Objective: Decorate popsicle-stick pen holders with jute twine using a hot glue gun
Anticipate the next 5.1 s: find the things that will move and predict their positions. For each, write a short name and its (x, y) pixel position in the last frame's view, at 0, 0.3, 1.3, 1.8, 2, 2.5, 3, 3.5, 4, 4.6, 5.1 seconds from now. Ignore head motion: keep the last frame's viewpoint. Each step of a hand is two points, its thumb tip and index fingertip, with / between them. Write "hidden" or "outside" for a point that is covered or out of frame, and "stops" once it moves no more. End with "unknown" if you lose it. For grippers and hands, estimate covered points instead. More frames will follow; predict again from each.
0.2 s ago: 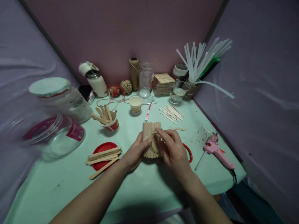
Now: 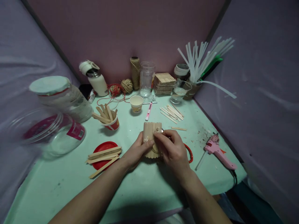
popsicle-stick pen holder: (152, 139) (153, 140) (151, 139) (148, 135) stops
pink hot glue gun: (218, 151) (218, 151) (218, 151) (222, 148) (223, 147) (181, 163) (170, 162) (168, 160) stops
left hand: (154, 140)/(154, 132) (154, 141)/(155, 132) (155, 141)/(152, 131) (152, 136)/(150, 129) (151, 135)/(149, 129) (153, 138)/(146, 129) stops
right hand: (161, 140)/(153, 133) (161, 140)/(154, 135) (176, 146)/(173, 141) unknown

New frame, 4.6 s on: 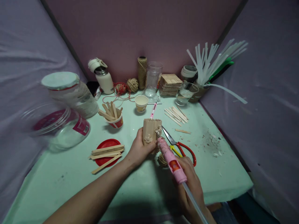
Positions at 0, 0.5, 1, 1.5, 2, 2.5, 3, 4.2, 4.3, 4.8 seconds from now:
pink hot glue gun: (172, 162) (172, 162) (174, 160) (228, 148) (223, 155) (224, 158) stops
short piece of jute twine: hidden hidden hidden (155, 146) (157, 146) (160, 141) (159, 141) (160, 140) (158, 147) (157, 141)
right hand: (176, 174)/(170, 159) (175, 173)/(170, 158) (178, 172)/(171, 159) (224, 157)/(221, 147) (223, 156)/(225, 150) (166, 137)/(163, 136) (162, 137)/(162, 140) (164, 135)/(165, 138) (168, 134)/(167, 135) (162, 141)/(158, 134)

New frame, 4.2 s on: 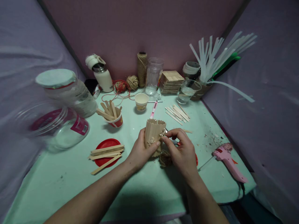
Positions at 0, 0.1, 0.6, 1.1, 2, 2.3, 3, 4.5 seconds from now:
short piece of jute twine: (161, 141) (158, 147) (158, 142) stops
left hand: (159, 141)/(152, 129) (158, 138)/(152, 129) (158, 138)/(154, 130) (156, 136)/(153, 130) (150, 132)/(153, 128) (151, 132)/(153, 129) (150, 131)/(152, 129) (153, 132)/(152, 130)
right hand: (165, 135)/(166, 138) (169, 135)/(169, 136) (163, 141)/(158, 134) (166, 142)/(162, 135) (162, 144)/(159, 135) (159, 144)/(158, 136) (164, 143)/(161, 133) (161, 142)/(158, 136)

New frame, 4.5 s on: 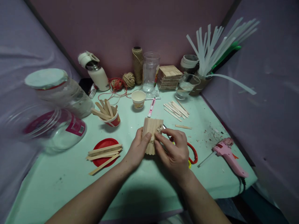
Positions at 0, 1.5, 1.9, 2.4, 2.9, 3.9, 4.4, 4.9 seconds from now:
popsicle-stick pen holder: (152, 136) (151, 132) stops
short piece of jute twine: (154, 142) (156, 139) (159, 138) (158, 137) (159, 137) (159, 137) (159, 136) (156, 135)
left hand: (150, 130)/(150, 128) (154, 136)/(150, 126) (159, 139)/(147, 124) (159, 139)/(146, 124) (159, 140)/(146, 124) (159, 141)/(147, 124) (159, 139)/(148, 125) (154, 135)/(148, 125)
right hand: (159, 140)/(155, 134) (163, 139)/(160, 135) (163, 137)/(163, 140) (161, 139)/(161, 143) (162, 139)/(162, 142) (162, 139)/(163, 143) (162, 138)/(162, 139) (160, 141)/(156, 135)

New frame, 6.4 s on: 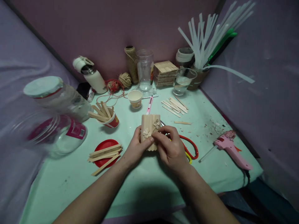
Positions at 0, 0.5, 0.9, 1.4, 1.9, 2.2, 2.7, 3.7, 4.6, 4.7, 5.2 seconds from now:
pink hot glue gun: (230, 149) (230, 149) (230, 149) (230, 149) (230, 149) (230, 149) (220, 154) (199, 165) (192, 163) stops
short piece of jute twine: hidden (157, 137) (154, 136) (155, 137) (155, 137) (151, 136) (153, 143) (158, 143) stops
left hand: (154, 136)/(149, 126) (155, 138)/(144, 124) (154, 136)/(144, 123) (156, 138)/(145, 123) (154, 137)/(147, 125) (150, 133)/(149, 125) (147, 137)/(154, 127) (156, 143)/(152, 127) stops
right hand: (159, 140)/(152, 135) (160, 137)/(160, 140) (158, 138)/(157, 140) (160, 138)/(160, 142) (162, 138)/(161, 141) (210, 144)/(212, 140) unknown

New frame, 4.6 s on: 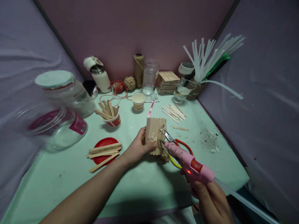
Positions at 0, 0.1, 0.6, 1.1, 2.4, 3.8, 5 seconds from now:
popsicle-stick pen holder: (156, 136) (156, 136) (155, 136) (155, 136) (154, 133) (151, 129) (152, 129)
pink hot glue gun: (189, 164) (189, 164) (189, 163) (189, 164) (193, 161) (216, 151) (216, 151)
short piece of jute twine: (160, 145) (160, 145) (160, 145) (159, 145) (159, 141) (156, 137) (157, 137)
left hand: (159, 143)/(153, 128) (159, 144)/(154, 128) (159, 143)/(153, 128) (159, 143)/(153, 128) (161, 145)/(150, 126) stops
right hand: (192, 180)/(183, 163) (192, 180)/(183, 163) (192, 179)/(183, 164) (191, 180)/(183, 164) (198, 172)/(187, 161) (159, 140)/(157, 139) (161, 140)/(157, 138)

